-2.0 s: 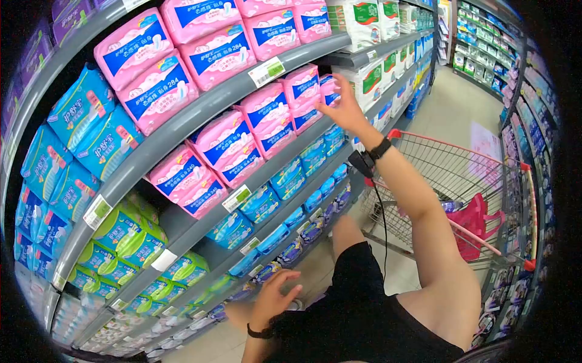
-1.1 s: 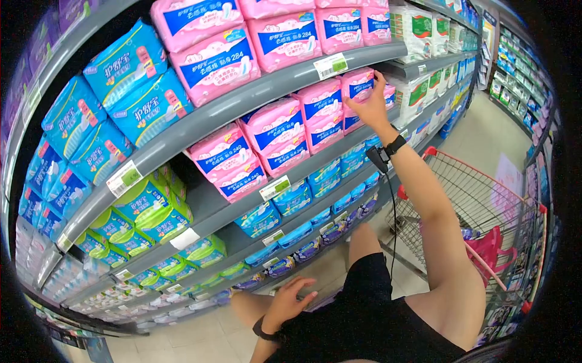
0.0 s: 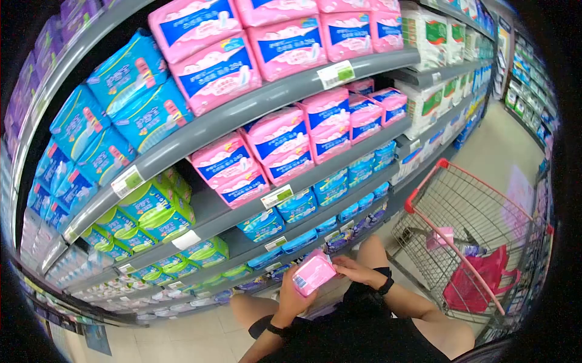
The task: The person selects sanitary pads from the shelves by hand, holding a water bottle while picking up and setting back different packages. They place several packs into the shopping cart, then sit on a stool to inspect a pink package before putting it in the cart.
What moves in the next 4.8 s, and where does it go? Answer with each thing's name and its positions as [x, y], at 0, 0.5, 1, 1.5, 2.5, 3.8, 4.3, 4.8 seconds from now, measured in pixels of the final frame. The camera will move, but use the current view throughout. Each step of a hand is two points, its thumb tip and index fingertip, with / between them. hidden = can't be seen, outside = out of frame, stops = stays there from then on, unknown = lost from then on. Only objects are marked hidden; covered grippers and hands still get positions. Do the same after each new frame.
small pink sanitary pad pack: [314, 273] [306, 295] [304, 292] [307, 282] [307, 286] [308, 286] [310, 287] [315, 283]
left hand: [319, 291]/[299, 267] [309, 307]/[287, 291] [298, 297]/[287, 286] [297, 283]/[302, 278] [290, 288]/[297, 286] [303, 295]/[287, 285] [305, 295]/[292, 281] [315, 308]/[306, 287]
right hand: [334, 267]/[329, 263] [312, 303]/[310, 275] [313, 289]/[311, 273] [318, 285]/[311, 265] [312, 289]/[305, 270] [321, 286]/[314, 270] [321, 284]/[315, 269] [318, 274]/[314, 268]

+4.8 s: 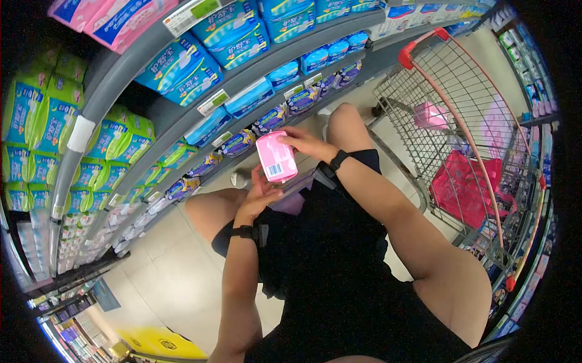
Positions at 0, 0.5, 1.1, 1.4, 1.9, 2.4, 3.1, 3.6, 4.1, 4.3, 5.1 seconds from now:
small pink sanitary pad pack: [276, 156] [337, 84] [450, 76] stops
small pink sanitary pad pack: outside outside outside outside outside hidden outside [272, 161] [262, 165] stops
left hand: [281, 193]/[265, 162] [273, 185]/[262, 163] [270, 178]/[266, 167] [272, 178]/[270, 167] [267, 184]/[264, 174] [273, 180]/[270, 172] [278, 180]/[276, 174] [259, 180]/[268, 169] [258, 174]/[248, 169] [264, 176]/[244, 168] [266, 178]/[247, 161]
right hand: [279, 143]/[273, 134] [361, 94]/[338, 77] [468, 64]/[456, 49] outside unknown

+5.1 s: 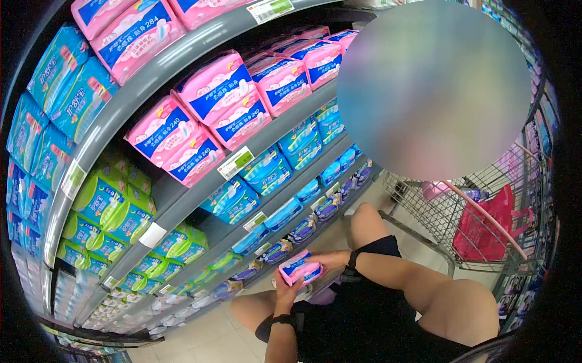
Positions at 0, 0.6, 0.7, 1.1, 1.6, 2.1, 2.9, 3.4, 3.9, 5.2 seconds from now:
left hand: [302, 277]/[286, 265] [302, 277]/[285, 264] [303, 277]/[284, 264] [295, 274]/[280, 266] [293, 273]/[281, 264] [298, 274]/[282, 265] [300, 275]/[283, 265] [292, 274]/[281, 266] [286, 272]/[282, 265] [292, 270]/[281, 265]
right hand: [306, 258]/[301, 265] [306, 256]/[302, 258] [305, 258]/[301, 262] [305, 261]/[301, 251] [309, 258]/[300, 253] [306, 267]/[301, 253] [305, 259]/[303, 254] [307, 265]/[301, 251] [304, 257]/[299, 254] [305, 272]/[297, 256]

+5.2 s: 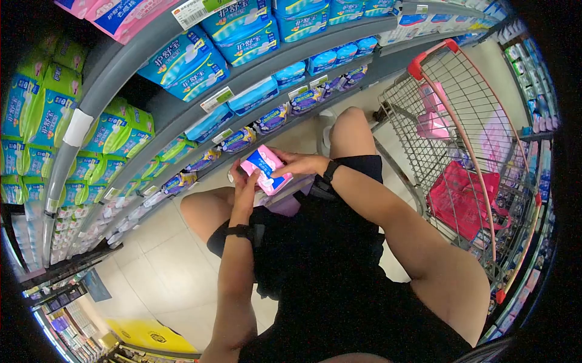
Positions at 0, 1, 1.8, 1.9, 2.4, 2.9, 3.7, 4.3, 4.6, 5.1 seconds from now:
small pink sanitary pad pack: [266, 170] [397, 67] [450, 99] stops
larger pink sanitary pad pack: outside outside outside outside outside hidden [266, 167] [265, 166] [266, 162] [273, 158]
left hand: [256, 169]/[242, 160] [246, 170]/[246, 166] [262, 174]/[261, 170] [259, 174]/[258, 170] [254, 173]/[255, 171] [258, 175]/[259, 175] [249, 171]/[253, 161] [260, 172]/[242, 159] [268, 179]/[246, 158] [261, 173]/[251, 160]
right hand: [272, 175]/[264, 151] [431, 88]/[404, 63] outside unknown

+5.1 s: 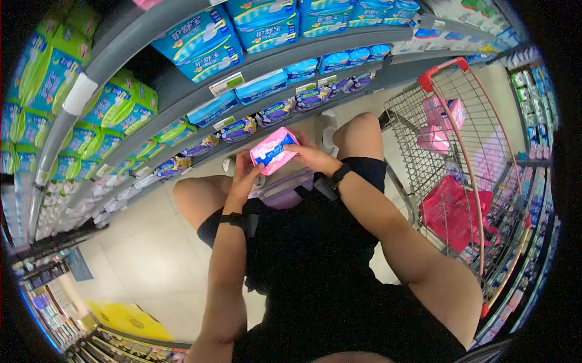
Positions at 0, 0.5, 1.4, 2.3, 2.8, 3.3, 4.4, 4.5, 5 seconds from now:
larger pink sanitary pad pack: [275, 151] [280, 166] [266, 159] [267, 159] [267, 159] [270, 161] [270, 166] [271, 166] [267, 163]
left hand: [262, 164]/[252, 151] [282, 186]/[262, 152] [264, 167]/[249, 151] [254, 163]/[247, 151] [258, 165]/[253, 152] [262, 167]/[253, 152] [257, 171]/[251, 151] stops
right hand: [286, 144]/[283, 135] [282, 167]/[273, 164] [284, 156]/[272, 143] [283, 158]/[274, 151] [281, 157]/[277, 148] [282, 157]/[275, 149] [281, 162]/[271, 153] [281, 162]/[272, 152] [279, 157]/[274, 146]

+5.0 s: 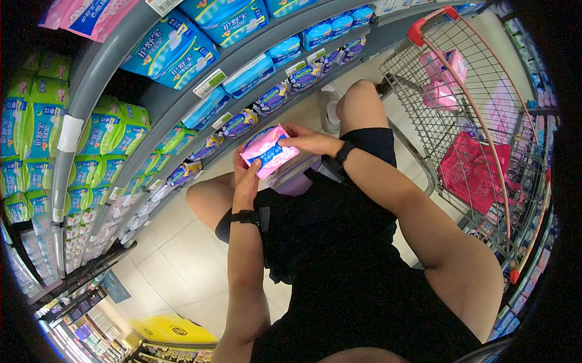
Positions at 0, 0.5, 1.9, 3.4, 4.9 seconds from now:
larger pink sanitary pad pack: [269, 152] [272, 143] [273, 143] [253, 153] [381, 51]
left hand: [258, 158]/[247, 142] [263, 158]/[257, 145] [262, 157]/[249, 138] [228, 163]/[243, 141] [251, 151]/[260, 148]
right hand: [279, 143]/[273, 133] [282, 131]/[280, 122] [276, 156]/[272, 121] [280, 140]/[264, 138] [405, 56]/[374, 41]

